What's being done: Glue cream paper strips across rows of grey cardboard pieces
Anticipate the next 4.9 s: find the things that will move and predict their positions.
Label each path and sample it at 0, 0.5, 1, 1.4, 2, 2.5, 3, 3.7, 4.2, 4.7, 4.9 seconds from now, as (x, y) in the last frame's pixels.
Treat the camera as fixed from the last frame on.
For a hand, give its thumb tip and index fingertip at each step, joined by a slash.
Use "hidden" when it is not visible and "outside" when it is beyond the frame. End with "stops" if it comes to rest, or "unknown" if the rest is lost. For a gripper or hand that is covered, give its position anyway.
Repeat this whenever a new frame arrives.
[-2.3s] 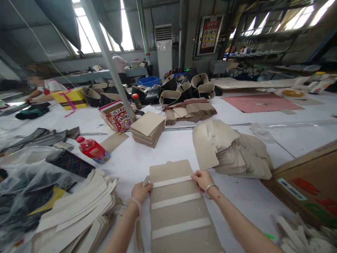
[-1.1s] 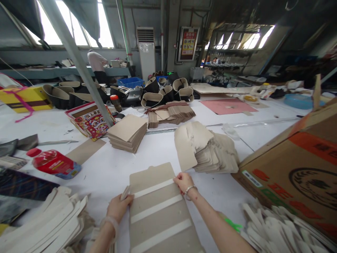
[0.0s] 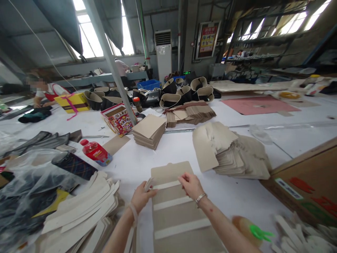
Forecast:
narrow cream paper strip: hidden hidden (163, 195) (165, 199) (163, 221) (166, 219) (171, 215) (170, 170) (171, 167) stops
bunch of narrow cream strips: (148, 186) (158, 198) (155, 202) (154, 210) (113, 207) (153, 211) (157, 209) (146, 169) (148, 167) stops
left hand: (156, 190)/(152, 189) (167, 198)/(166, 206) (164, 201)/(164, 207) (163, 215)/(165, 224) (131, 208)/(132, 216) (166, 223)/(168, 235) (169, 219)/(165, 233) (151, 174)/(151, 179) unknown
right hand: (181, 177)/(182, 182) (166, 190)/(166, 192) (176, 187)/(177, 188) (178, 188)/(181, 188) (186, 195)/(188, 192) (175, 203)/(176, 201) (176, 200)/(174, 199) (188, 165)/(191, 166) stops

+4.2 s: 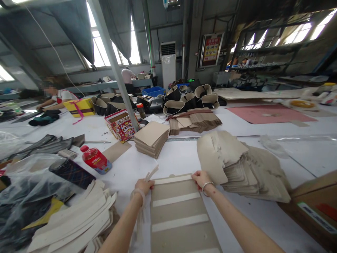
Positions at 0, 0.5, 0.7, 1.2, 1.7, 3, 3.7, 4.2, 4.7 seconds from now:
bunch of narrow cream strips: (148, 178) (149, 176) (149, 176) (149, 178) (150, 177) (151, 178) (148, 177) (157, 196) (158, 224)
right hand: (191, 175)/(193, 179) (192, 175)/(194, 179) (192, 176)/(194, 179) (192, 175)/(194, 179) (192, 175)/(194, 180) (165, 188)/(164, 177) (176, 207)/(174, 195) (180, 212)/(178, 206) (179, 245)/(176, 233)

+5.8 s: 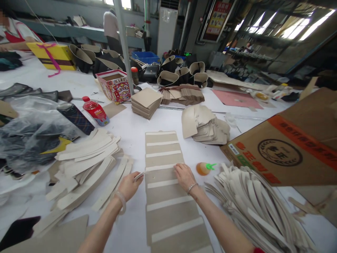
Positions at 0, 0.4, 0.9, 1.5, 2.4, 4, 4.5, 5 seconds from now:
bunch of narrow cream strips: (138, 176) (119, 211) (107, 251) outside outside hidden hidden hidden
bunch of wide cream strips: (112, 184) (112, 184) (112, 184) (112, 184) (112, 184) (117, 172) (122, 169) (122, 197)
left hand: (142, 177)/(142, 183) (127, 212)/(128, 211) outside/(120, 247) outside outside (115, 182)/(112, 179) (117, 177)/(113, 177) (112, 223)/(112, 206)
right hand: (177, 172)/(173, 169) (167, 192)/(163, 186) (169, 226)/(168, 204) outside/(176, 231) unknown

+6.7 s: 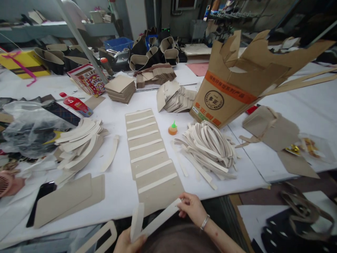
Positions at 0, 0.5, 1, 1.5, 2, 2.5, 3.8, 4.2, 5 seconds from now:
bunch of wide cream strips: hidden (134, 203) (134, 199) (134, 197) (135, 195) (134, 195) (136, 194) (136, 195) (139, 194)
wide cream paper strip: (161, 219) (160, 200) (159, 196) (159, 193) stops
right hand: (177, 204)/(179, 202) (177, 189)/(179, 188) (177, 185)/(178, 185) (178, 184)/(179, 187) (178, 183)/(179, 186) (177, 183)/(179, 186) (178, 182)/(179, 186) (179, 183)/(179, 185) (173, 183)/(172, 184)

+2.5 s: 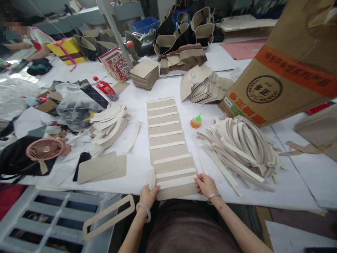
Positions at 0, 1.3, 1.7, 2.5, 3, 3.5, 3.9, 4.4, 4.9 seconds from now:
bunch of wide cream strips: (152, 179) (154, 179) (153, 179) (157, 179) (167, 182) (149, 175) (150, 164) stops
wide cream paper strip: hidden hidden hidden hidden hidden (173, 177) (173, 167) stops
left hand: (158, 185)/(157, 191) (160, 184)/(158, 190) (159, 183)/(156, 186) (162, 184)/(161, 183) (173, 188)/(174, 188) (157, 182)/(155, 188) (156, 169)/(154, 175) stops
right hand: (196, 178)/(198, 182) (197, 178)/(197, 182) (197, 178)/(198, 180) (192, 178)/(191, 178) (174, 181)/(173, 179) (190, 170)/(193, 172) (191, 164)/(193, 167) stops

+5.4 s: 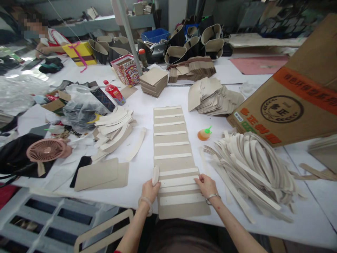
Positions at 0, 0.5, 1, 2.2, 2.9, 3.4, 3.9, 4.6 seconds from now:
bunch of wide cream strips: (155, 176) (155, 176) (155, 175) (155, 175) (156, 176) (157, 177) (154, 179) (150, 187)
left hand: (159, 183)/(158, 185) (159, 182)/(157, 185) (158, 182)/(157, 185) (158, 182)/(157, 185) (158, 182)/(156, 184) (162, 183)/(157, 184) (159, 184)/(158, 184) (154, 200)/(154, 199)
right hand: (196, 178)/(199, 184) (196, 178)/(199, 184) (196, 179)/(199, 184) (196, 178)/(199, 183) (196, 179)/(199, 181) (196, 179)/(197, 180) (191, 178)/(191, 180) (178, 185)/(183, 187)

